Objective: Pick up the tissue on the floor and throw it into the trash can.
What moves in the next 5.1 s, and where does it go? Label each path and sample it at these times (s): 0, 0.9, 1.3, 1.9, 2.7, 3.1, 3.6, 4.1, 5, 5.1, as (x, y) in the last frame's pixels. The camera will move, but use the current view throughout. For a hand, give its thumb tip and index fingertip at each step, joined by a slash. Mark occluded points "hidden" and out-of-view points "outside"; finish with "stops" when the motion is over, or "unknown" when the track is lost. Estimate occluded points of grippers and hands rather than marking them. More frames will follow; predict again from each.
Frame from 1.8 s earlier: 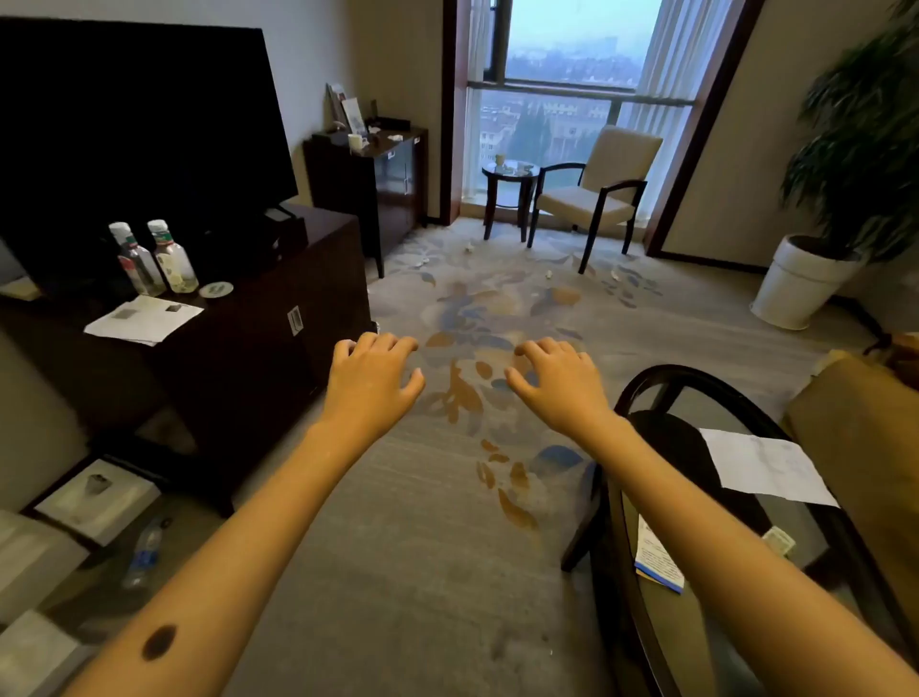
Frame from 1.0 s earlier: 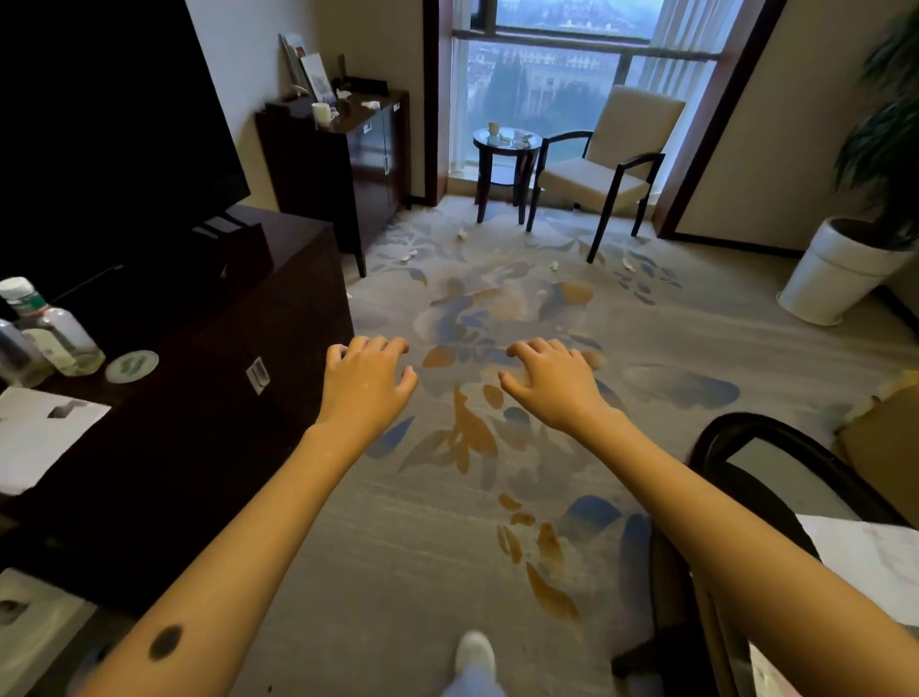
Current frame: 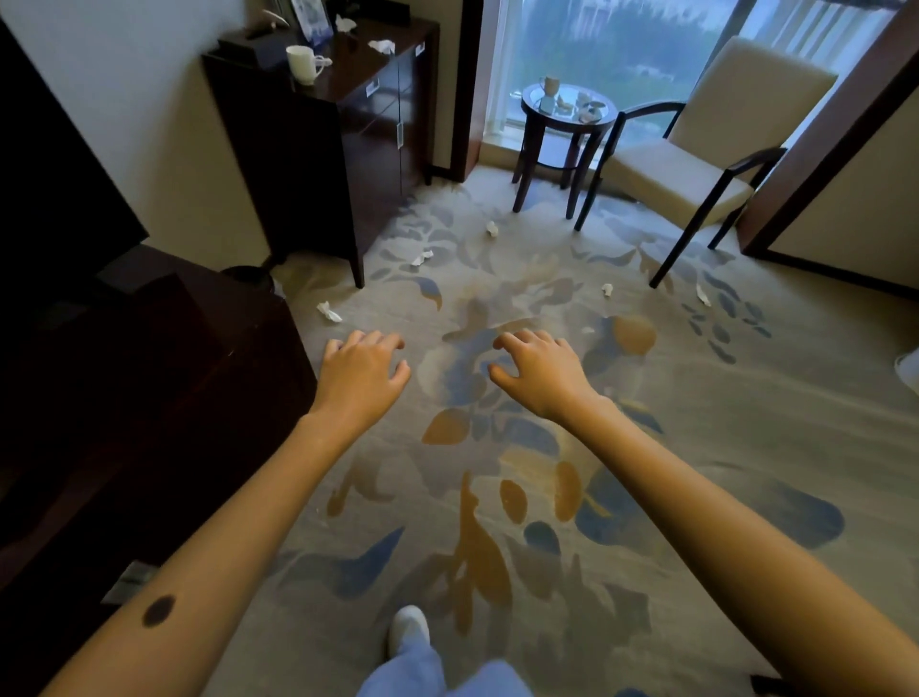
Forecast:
crumpled white tissue: hidden (346, 388) (346, 388) (347, 387) (348, 386) (340, 373) (309, 347) (296, 322) (274, 285) (269, 277)
crumpled white tissue: (329, 312) (329, 312) (329, 312) (329, 312) (329, 312) (329, 312) (325, 306) (303, 313) (279, 287) (273, 279)
left hand: (401, 355)/(399, 339) (347, 206)/(341, 207) (298, 196)/(293, 198) (308, 293)/(299, 295) (352, 390)/(340, 391) (336, 380)/(334, 380) (305, 358)/(304, 356) (294, 334)/(292, 333) (257, 314)/(250, 311) (249, 310)/(243, 308)
right hand: (490, 361)/(496, 342) (391, 180)/(389, 179) (327, 174)/(323, 175) (316, 254)/(312, 255) (328, 330)/(323, 329) (326, 328)/(321, 326) (332, 325)/(323, 316) (303, 317)/(295, 317) (278, 294)/(270, 291) (271, 284)/(263, 281)

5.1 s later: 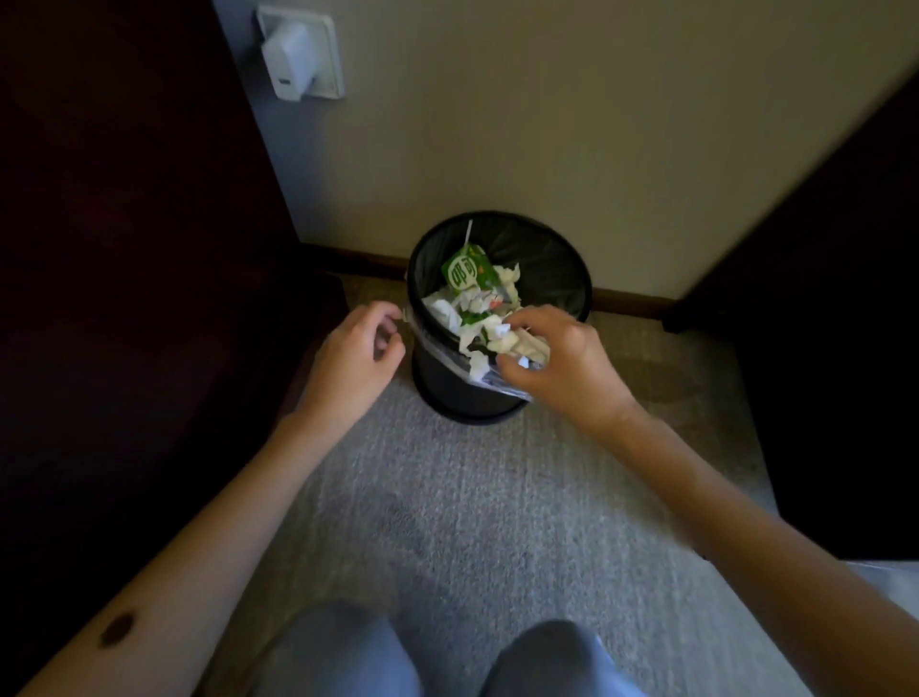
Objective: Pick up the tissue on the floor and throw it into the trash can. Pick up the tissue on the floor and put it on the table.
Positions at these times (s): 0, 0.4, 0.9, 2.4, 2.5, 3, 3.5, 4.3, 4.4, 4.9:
crumpled white tissue: (484, 342) (515, 257) (482, 209) (491, 239) (496, 245) hidden hidden hidden hidden hidden
crumpled white tissue: (526, 348) (559, 268) (517, 218) (509, 231) (515, 242) hidden hidden hidden hidden hidden
crumpled white tissue: hidden hidden hidden (427, 191) (451, 203) hidden hidden hidden hidden hidden
left hand: (395, 332)/(398, 313) (375, 272)/(381, 260) (385, 262)/(388, 254) (427, 200)/(421, 173) (446, 207)/(442, 176) (485, 240)/(485, 200) (804, 299)/(835, 240) outside outside outside
right hand: (504, 352)/(506, 321) (530, 281)/(532, 248) (504, 236)/(506, 218) (500, 254)/(498, 239) (504, 262)/(502, 248) (531, 236)/(538, 210) (806, 335)/(829, 291) outside outside outside

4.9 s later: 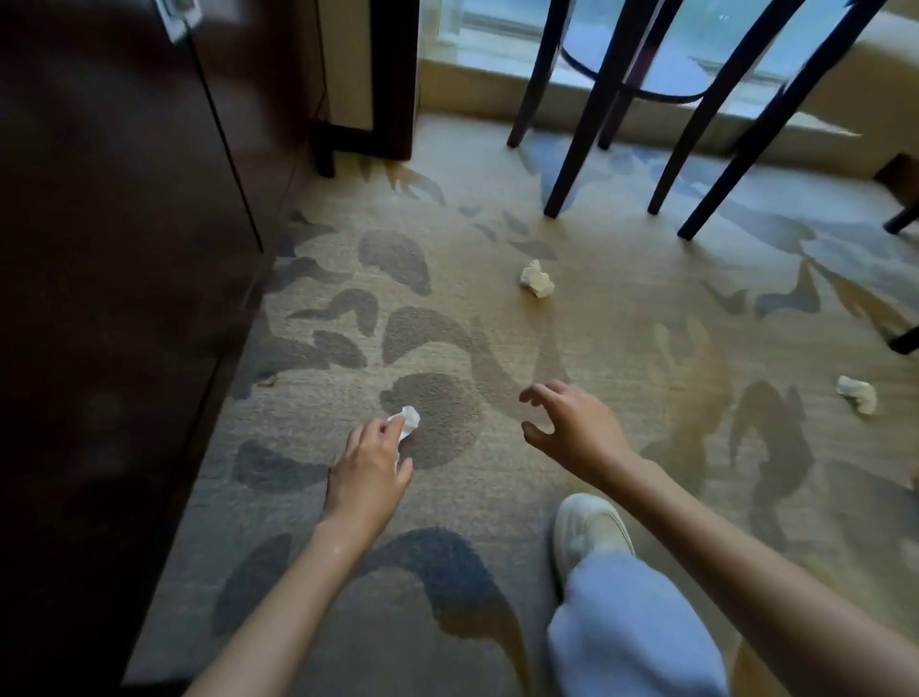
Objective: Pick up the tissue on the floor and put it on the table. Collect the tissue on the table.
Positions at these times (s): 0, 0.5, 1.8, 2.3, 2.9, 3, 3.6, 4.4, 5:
crumpled white tissue: (405, 423) (404, 435) (460, 271) (542, 139) hidden hidden hidden outside hidden
crumpled white tissue: (537, 279) (537, 279) (504, 254) (580, 155) hidden hidden hidden hidden hidden
left hand: (407, 453)/(399, 412) (396, 432)/(403, 417) (449, 260)/(459, 256) (535, 113)/(548, 104) unknown
right hand: (520, 418)/(518, 392) (509, 346)/(506, 333) (509, 256)/(507, 247) (586, 148)/(582, 134) unknown

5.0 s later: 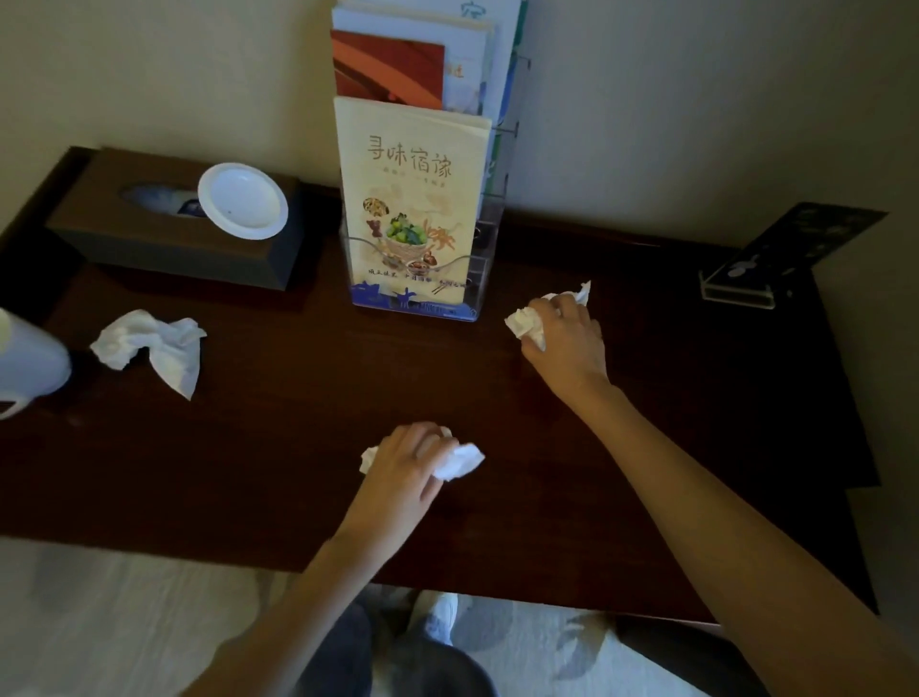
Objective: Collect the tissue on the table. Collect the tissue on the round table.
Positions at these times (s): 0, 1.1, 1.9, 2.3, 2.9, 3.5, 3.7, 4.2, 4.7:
crumpled white tissue: (428, 458) (103, 387) (120, 381) (305, 335) outside outside outside outside outside
crumpled white tissue: (527, 326) (196, 337) (179, 332) (365, 314) outside hidden outside outside outside
crumpled white tissue: (546, 312) (205, 337) hidden hidden hidden hidden hidden hidden hidden
crumpled white tissue: (154, 345) (154, 345) (170, 342) (353, 318) outside outside outside hidden hidden
left hand: (436, 478)/(458, 444) (135, 394)/(89, 328) (123, 388)/(122, 351) (306, 349)/(322, 315) outside outside outside outside outside
right hand: (526, 337)/(536, 299) (185, 355)/(159, 292) (199, 345)/(190, 313) (379, 339)/(384, 298) outside unknown

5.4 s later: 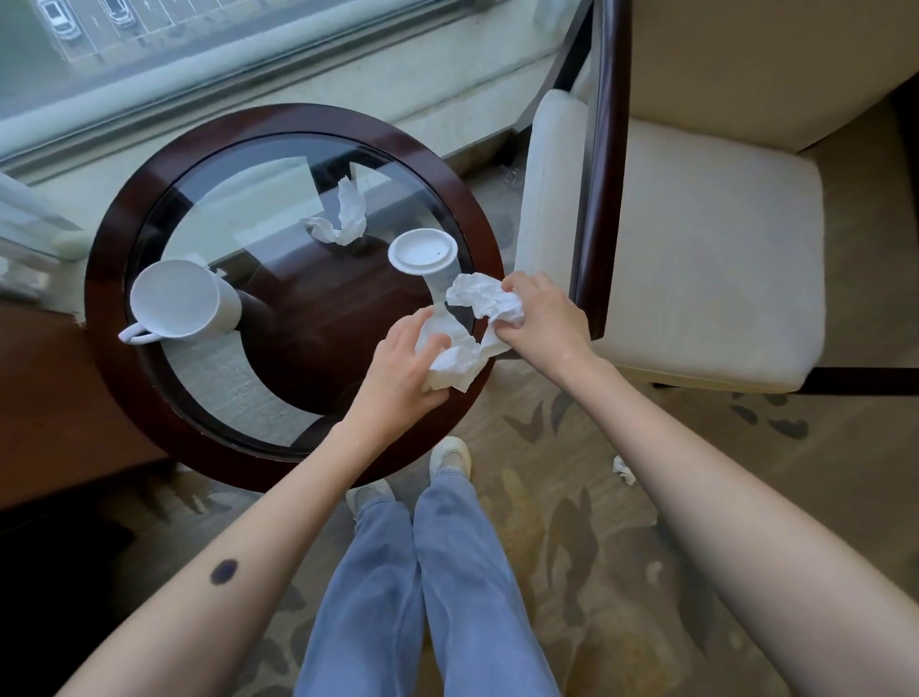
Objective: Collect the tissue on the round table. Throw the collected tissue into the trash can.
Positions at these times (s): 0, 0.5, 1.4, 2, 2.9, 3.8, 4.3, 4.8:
crumpled white tissue: (442, 349) (444, 347) (296, 337) (286, 331) outside hidden hidden outside
crumpled white tissue: (485, 299) (491, 279) (320, 242) (314, 228) outside hidden hidden outside
crumpled white tissue: (459, 359) (467, 359) (331, 340) (321, 333) hidden hidden hidden hidden
crumpled white tissue: (340, 218) (340, 218) (354, 200) (321, 192) outside hidden hidden outside
left hand: (445, 393)/(440, 353) (445, 381)/(442, 345) (305, 375)/(290, 337) (292, 369)/(275, 327) outside unknown
right hand: (495, 316)/(503, 287) (493, 298)/(499, 267) (343, 266)/(349, 240) (328, 242)/(337, 213) outside unknown

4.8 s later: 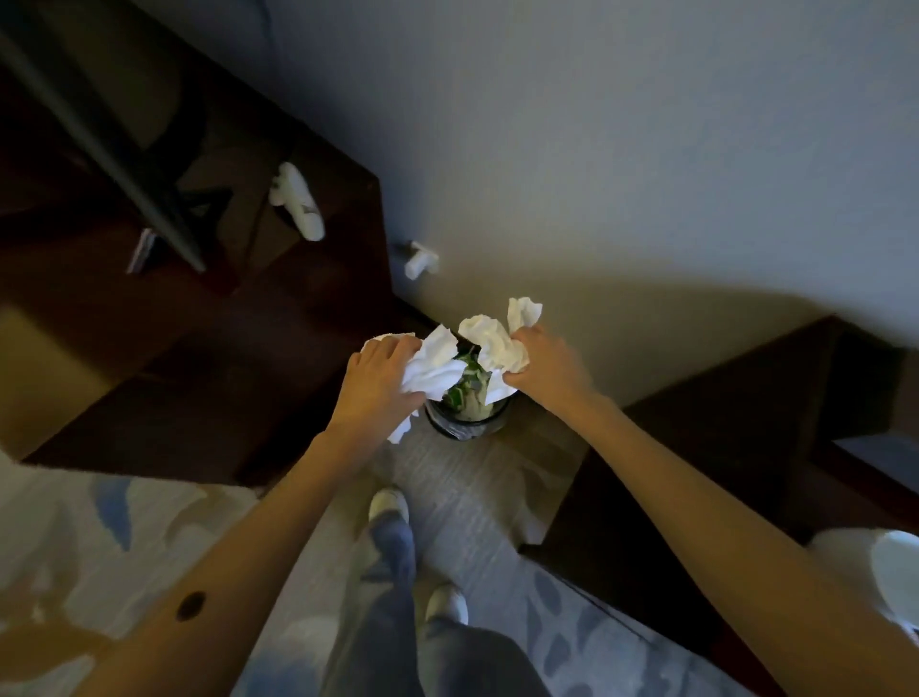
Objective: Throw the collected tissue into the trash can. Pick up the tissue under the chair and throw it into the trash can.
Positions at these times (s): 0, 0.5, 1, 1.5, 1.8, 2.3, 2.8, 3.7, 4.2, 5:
crumpled white tissue: (427, 364) (448, 333) (464, 374) (458, 374) (458, 347) hidden hidden hidden hidden hidden
crumpled white tissue: (498, 349) (486, 337) (487, 378) (482, 380) (479, 368) hidden hidden hidden hidden hidden
crumpled white tissue: (517, 316) (503, 322) (499, 367) hidden hidden hidden hidden hidden hidden hidden
left hand: (419, 387)/(414, 340) (439, 350)/(439, 322) (459, 389)/(456, 368) (465, 385)/(460, 365) (466, 374)/(465, 355) (509, 342)/(511, 320) (691, 399)/(701, 388) unknown
right hand: (504, 369)/(512, 348) (485, 356)/(496, 340) (484, 393)/(493, 381) (481, 386)/(494, 367) (488, 370)/(501, 355) (524, 343)/(538, 330) (703, 423)/(728, 412) unknown

